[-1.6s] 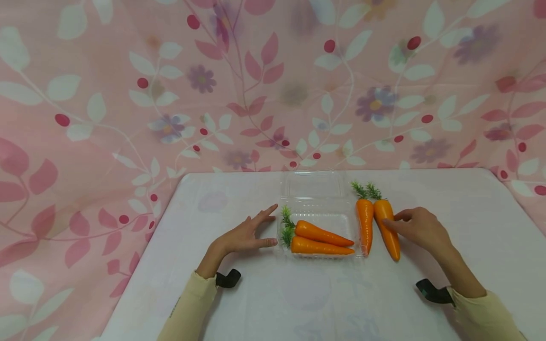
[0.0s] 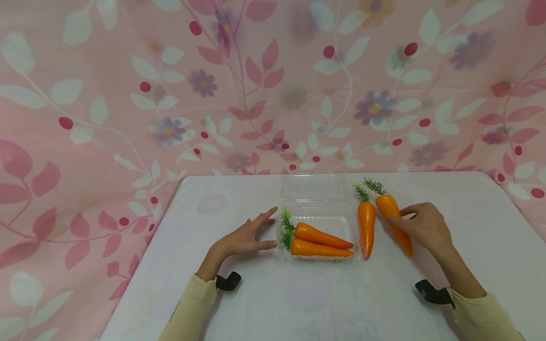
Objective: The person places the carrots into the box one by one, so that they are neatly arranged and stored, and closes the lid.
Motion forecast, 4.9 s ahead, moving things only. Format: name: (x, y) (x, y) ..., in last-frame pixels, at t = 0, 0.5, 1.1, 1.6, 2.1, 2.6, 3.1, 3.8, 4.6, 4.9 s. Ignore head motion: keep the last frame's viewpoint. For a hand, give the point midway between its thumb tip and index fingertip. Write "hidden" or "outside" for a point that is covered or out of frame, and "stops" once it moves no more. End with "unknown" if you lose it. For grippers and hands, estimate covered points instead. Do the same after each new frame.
orange toy carrot: (393, 222) (391, 218) (382, 215) (373, 212) (363, 209) (353, 204) (342, 203) (327, 210) (322, 217) (321, 219)
right hand: (396, 222) (392, 218) (382, 215) (372, 212) (363, 209) (353, 204) (340, 205) (324, 213) (319, 221) (319, 224)

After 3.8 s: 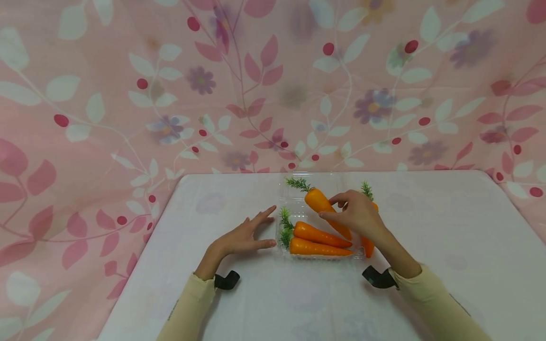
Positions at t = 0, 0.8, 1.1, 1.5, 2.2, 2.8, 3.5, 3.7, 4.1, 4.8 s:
orange toy carrot: (326, 209) (321, 216) (320, 218) (320, 219) stops
right hand: (323, 212) (318, 220) (318, 223) (318, 224) (317, 225) (317, 225) (326, 219) (331, 217) (335, 216) (346, 212)

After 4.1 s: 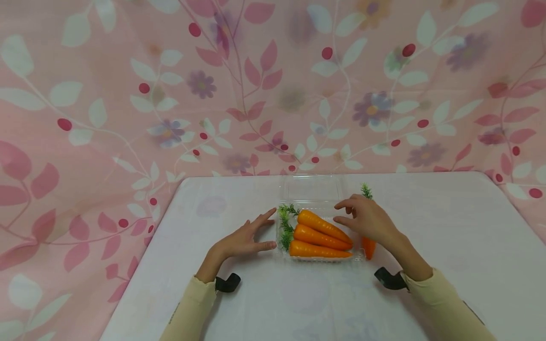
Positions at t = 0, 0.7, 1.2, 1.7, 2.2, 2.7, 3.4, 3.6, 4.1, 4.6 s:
orange toy carrot: (369, 242) (369, 242) (369, 242) (369, 228) (369, 228) (369, 228) (380, 215) (389, 217) stops
right hand: (335, 218) (345, 213) (355, 210) (363, 211) (367, 214) (369, 216) (372, 217) (375, 219) (377, 219) (380, 222)

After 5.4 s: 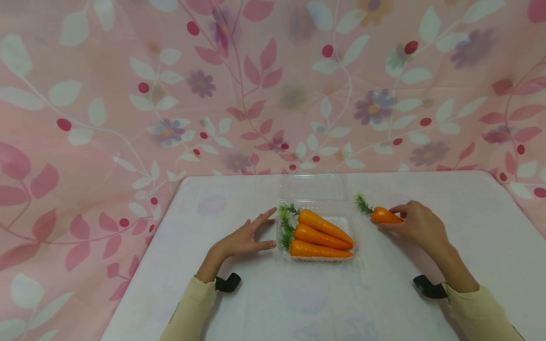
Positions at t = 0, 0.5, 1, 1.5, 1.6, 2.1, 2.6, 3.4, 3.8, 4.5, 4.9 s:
orange toy carrot: (393, 220) (392, 220) (391, 218) (388, 214) (389, 213) (393, 210) (388, 209) (368, 211) (358, 212) (341, 214) (331, 215)
right hand: (385, 223) (384, 223) (381, 221) (380, 218) (381, 217) (384, 213) (380, 211) (359, 212) (348, 214) (331, 214) (321, 216)

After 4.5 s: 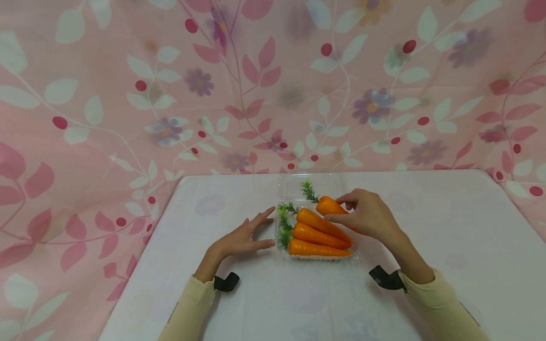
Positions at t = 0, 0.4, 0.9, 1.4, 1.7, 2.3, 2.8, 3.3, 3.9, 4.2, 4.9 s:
orange toy carrot: (340, 213) (330, 214) (321, 218) (315, 223) (313, 226) (314, 232) (315, 236) (316, 236) (320, 237) stops
right hand: (330, 213) (320, 215) (311, 219) (304, 224) (304, 229) (305, 235) (305, 240) (308, 240) (326, 224) (335, 213) (341, 189)

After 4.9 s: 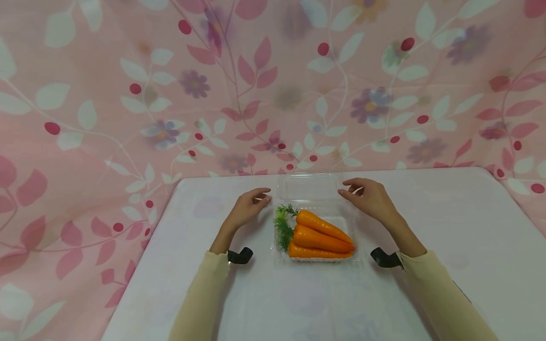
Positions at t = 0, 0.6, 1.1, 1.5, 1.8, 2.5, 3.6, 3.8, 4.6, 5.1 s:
clear plastic hinged box lid: (310, 187) (310, 186) (312, 186) (312, 184) (312, 179) (312, 172) (313, 188) (315, 197) (316, 218) (316, 225)
left hand: (268, 195) (276, 191) (277, 188) (277, 187) (276, 183) (272, 173) (268, 195) (268, 205) (271, 233) (272, 236)
right hand: (340, 190) (342, 186) (347, 187) (348, 186) (349, 182) (349, 175) (357, 196) (359, 203) (361, 229) (359, 238)

